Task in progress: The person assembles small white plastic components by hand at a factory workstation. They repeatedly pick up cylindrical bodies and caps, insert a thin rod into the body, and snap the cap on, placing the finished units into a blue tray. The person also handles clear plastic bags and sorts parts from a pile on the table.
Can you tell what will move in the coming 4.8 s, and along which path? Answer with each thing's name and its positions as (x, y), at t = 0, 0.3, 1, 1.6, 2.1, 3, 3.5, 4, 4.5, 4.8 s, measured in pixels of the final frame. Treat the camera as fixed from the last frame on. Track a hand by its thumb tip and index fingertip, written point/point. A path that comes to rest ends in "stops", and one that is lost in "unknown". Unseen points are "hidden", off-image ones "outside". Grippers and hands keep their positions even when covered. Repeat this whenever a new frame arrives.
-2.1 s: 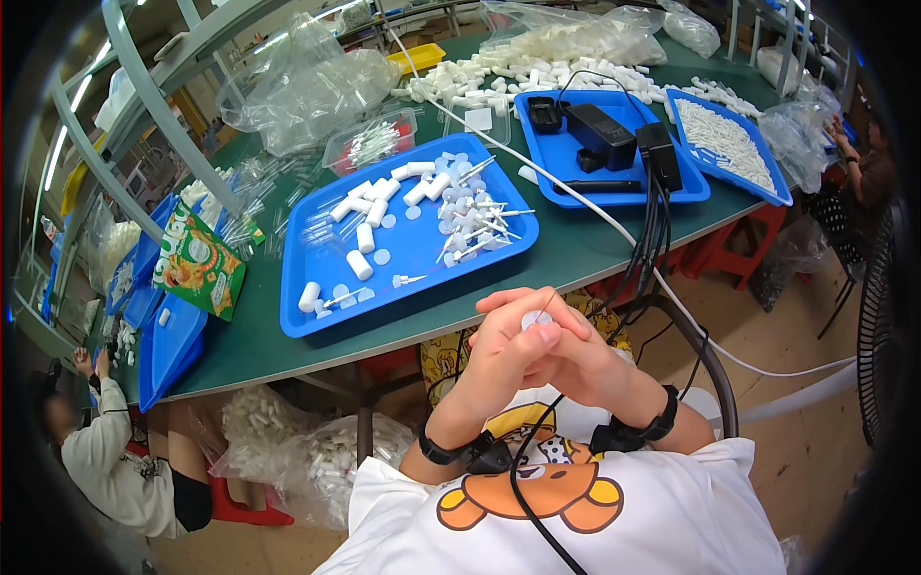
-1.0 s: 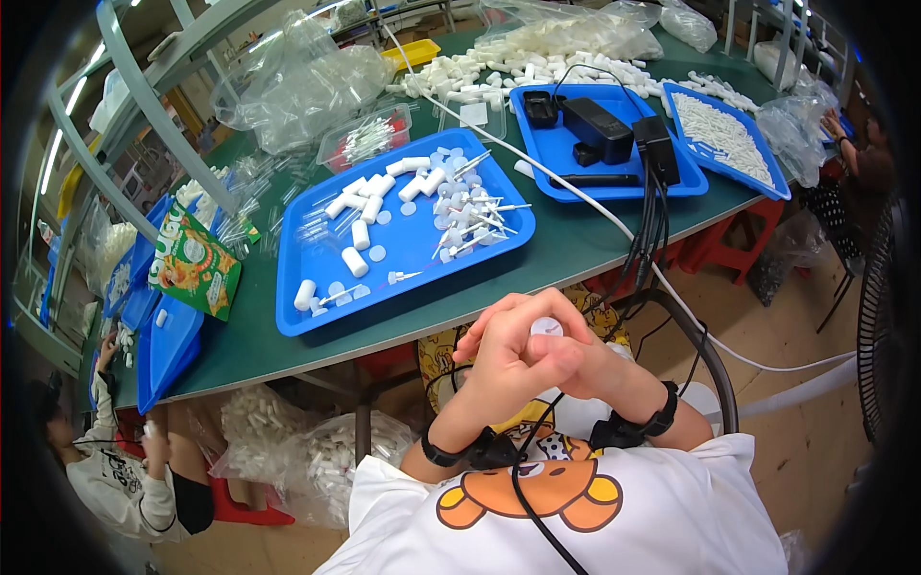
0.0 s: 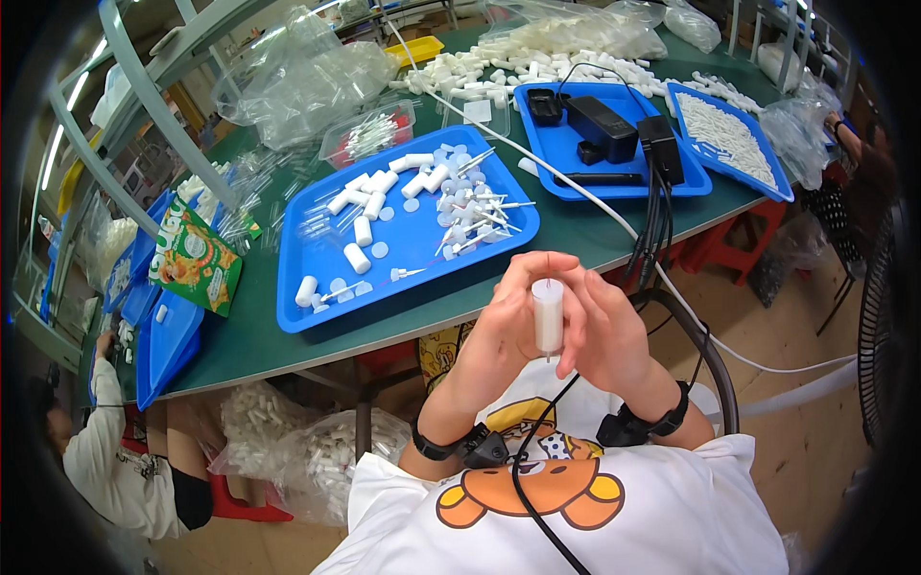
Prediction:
white capped cylinder with wire: (547, 315) (557, 310) (546, 322) (541, 323) (555, 344) (528, 261) (211, 463) hidden hidden hidden
left hand: (513, 283)/(574, 264) (566, 329)/(551, 254) (567, 347)/(533, 304) (574, 329)/(568, 317) (594, 373)/(589, 333) (452, 224)/(533, 259) (542, 243)/(540, 257) (535, 251)/(534, 264) (539, 253)/(537, 266) (526, 265)/(529, 277)
right hand: (591, 272)/(525, 272) (598, 263)/(543, 253) (601, 262)/(539, 262) (584, 287)/(528, 273) (557, 339)/(496, 316) (511, 276)/(524, 231) (277, 457)/(248, 433) (463, 190)/(453, 178) (488, 178)/(475, 176) (471, 181)/(450, 181)

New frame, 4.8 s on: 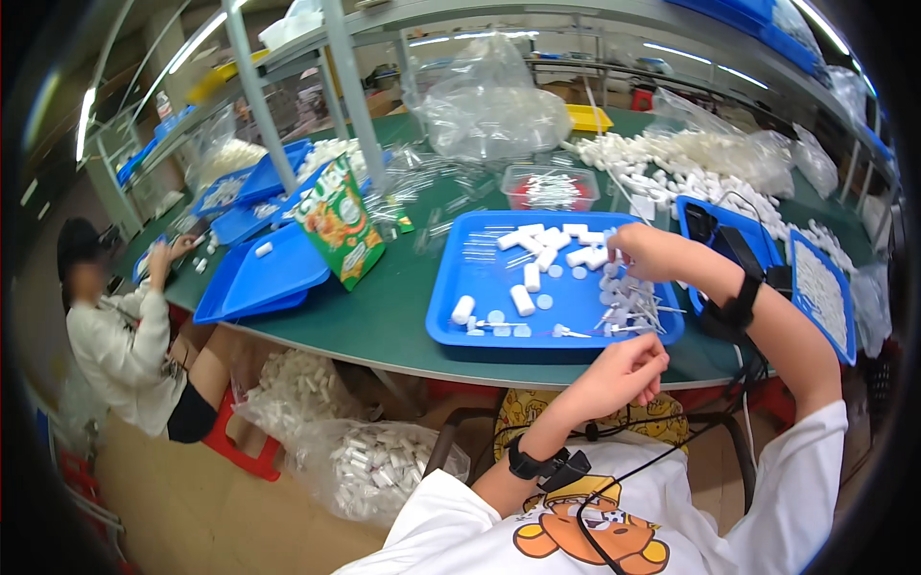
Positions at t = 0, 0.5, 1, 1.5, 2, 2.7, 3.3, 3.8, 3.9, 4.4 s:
white cylindrical body: (591, 237) (591, 237) (591, 237) (591, 237) (591, 237) (593, 233) (650, 228) (692, 375) (690, 377) (692, 361)
thin white rod with cap: hidden hidden hidden hidden hidden hidden (674, 272) (700, 428) (707, 443) (732, 438)
right hand: (634, 270)/(616, 262) (639, 252)/(623, 244) (645, 242)/(631, 233) (640, 242)/(617, 239) (601, 246)/(588, 242) (602, 239)/(590, 235) (663, 261)/(651, 248) (701, 418)/(688, 398) (704, 429)/(694, 416) (724, 419)/(728, 407)

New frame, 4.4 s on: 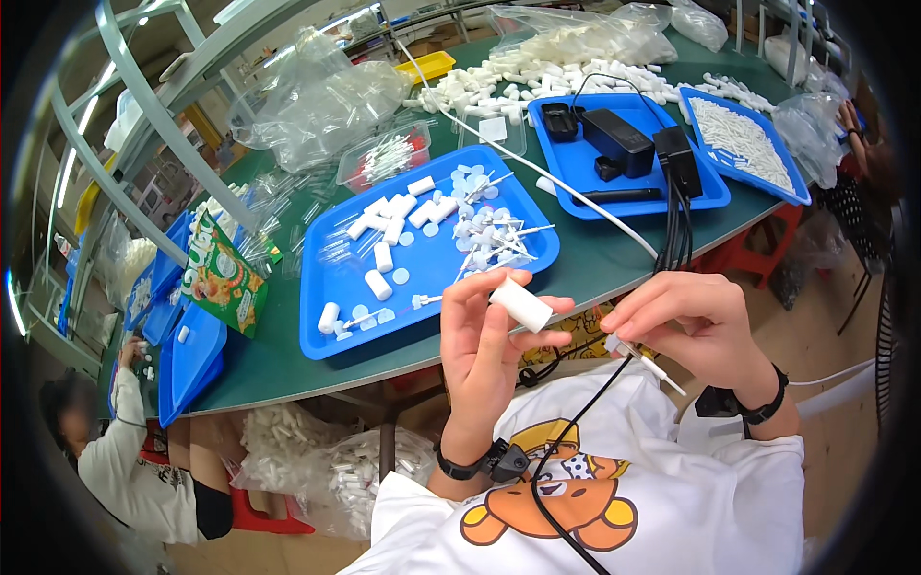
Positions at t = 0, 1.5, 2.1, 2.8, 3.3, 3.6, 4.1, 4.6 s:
white cylindrical body: (521, 305) (577, 353) (586, 362) (592, 354) (587, 359) (594, 365) (601, 340) (596, 325)
thin white rod with cap: (649, 365) (598, 360) (602, 372) (609, 354) (598, 366) (600, 366) (598, 329) (603, 312)
left hand: (494, 307)/(500, 269) (576, 343)/(578, 300) (575, 357)/(569, 286) (589, 349)/(569, 295) (588, 363)/(568, 313) (588, 361)/(567, 306) (597, 353)/(582, 329) (582, 338)/(582, 322)
right hand: (632, 343)/(625, 330) (603, 370)/(585, 336) (588, 355)/(580, 330) (607, 332)/(597, 315) (605, 345)/(595, 326) (611, 338)/(593, 326) (614, 338)/(599, 293) (588, 343)/(578, 313)

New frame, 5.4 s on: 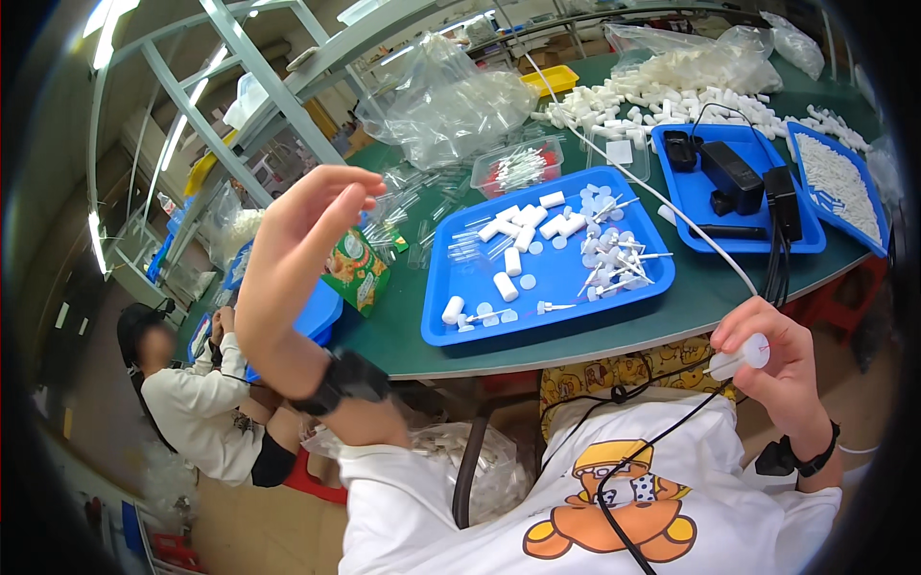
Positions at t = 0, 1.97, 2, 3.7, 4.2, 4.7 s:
white cylindrical body: (737, 358) hidden hidden (755, 424) hidden hidden
large clear plastic bag: (449, 106) (465, 87) (461, 90) (471, 128) (444, 102) (448, 122)
left hand: (361, 188)/(380, 184) (420, 138)/(424, 119) (423, 145)/(432, 123) (446, 162)/(453, 169) (379, 60)/(384, 58) (402, 136)/(411, 142)
right hand: (729, 382)/(729, 350) (748, 420)/(734, 392) (746, 430)/(732, 402) (736, 458)/(727, 427) (689, 407)/(680, 386) (694, 399)/(679, 374)

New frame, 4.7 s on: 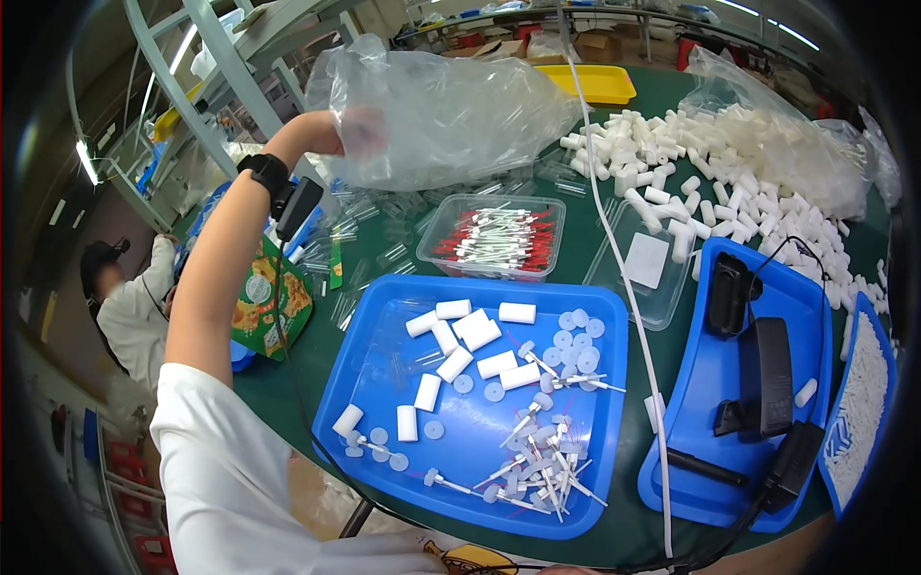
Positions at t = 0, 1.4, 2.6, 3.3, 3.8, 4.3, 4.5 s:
large clear plastic bag: (439, 118) (448, 130) (434, 143) stops
left hand: (372, 127)/(385, 134) (439, 185)/(437, 164) (399, 268)/(424, 222) (407, 256)/(409, 227) (416, 249)/(413, 221) stops

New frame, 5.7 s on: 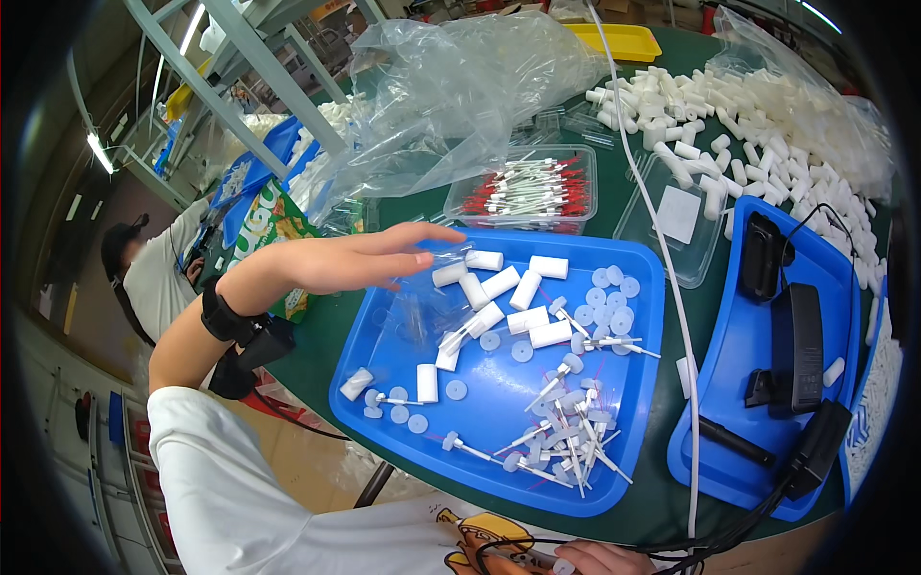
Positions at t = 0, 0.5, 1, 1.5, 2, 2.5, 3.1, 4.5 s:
small bunch of clear tubes: hidden (368, 249) (368, 249) (377, 233) (380, 248) (424, 346) stops
left hand: (433, 260)/(458, 241) (353, 271)/(346, 229) (391, 261)/(384, 222) (395, 241)/(381, 210) (395, 264)/(386, 210) (385, 242)/(388, 213) (396, 197)/(389, 168) (396, 189)/(386, 170)

